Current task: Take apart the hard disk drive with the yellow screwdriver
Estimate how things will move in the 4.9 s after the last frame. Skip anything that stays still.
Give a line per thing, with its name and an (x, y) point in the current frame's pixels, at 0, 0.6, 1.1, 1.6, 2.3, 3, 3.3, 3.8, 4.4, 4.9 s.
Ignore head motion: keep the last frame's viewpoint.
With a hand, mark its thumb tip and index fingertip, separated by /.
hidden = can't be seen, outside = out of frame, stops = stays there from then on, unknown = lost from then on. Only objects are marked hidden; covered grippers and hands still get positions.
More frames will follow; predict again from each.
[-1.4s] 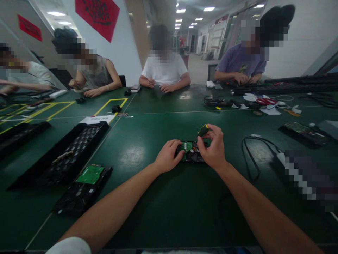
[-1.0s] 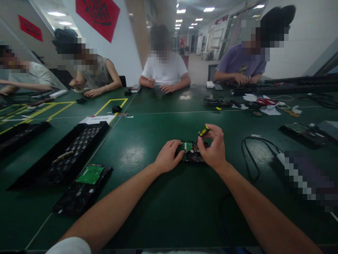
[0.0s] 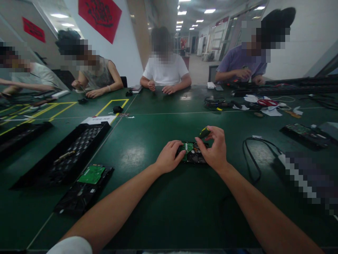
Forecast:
yellow and black screwdriver: (203, 134) (209, 132) (217, 131) (219, 138) (222, 146) (217, 145) (217, 144) (207, 130) (198, 126) (197, 126)
left hand: (185, 151)/(185, 145) (186, 152)/(184, 142) (191, 167)/(189, 143) (191, 165)/(189, 143) (189, 161)/(185, 142) (189, 156)/(181, 136) (184, 133)/(178, 124) (189, 160)/(181, 136) (189, 162)/(184, 142) (189, 162)/(184, 142)
right hand: (199, 140)/(208, 127) (204, 138)/(215, 125) (212, 134)/(221, 119) unknown

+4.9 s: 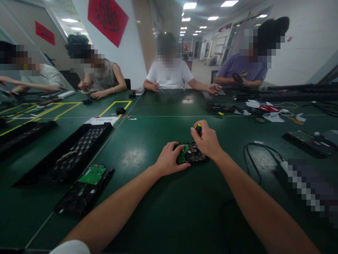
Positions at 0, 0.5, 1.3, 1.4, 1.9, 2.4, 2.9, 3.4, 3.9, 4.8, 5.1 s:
yellow and black screwdriver: (199, 131) (189, 131) (192, 131) (191, 132) (193, 134) (192, 133) (190, 135) (190, 135) (193, 132) stops
left hand: (189, 166)/(185, 146) (185, 156)/(185, 146) (185, 156)/(185, 146) (185, 156)/(185, 146) (184, 156)/(184, 143) (183, 154)/(182, 143) stops
right hand: (193, 128)/(194, 127) (186, 123)/(183, 124) (192, 120)/(190, 126) (191, 121)/(188, 126) (190, 123)/(192, 128) (191, 119)/(188, 128) (189, 122)/(186, 130) (186, 123)/(186, 129) (195, 119)/(189, 126) (192, 121)/(192, 127) (193, 121)/(192, 128)

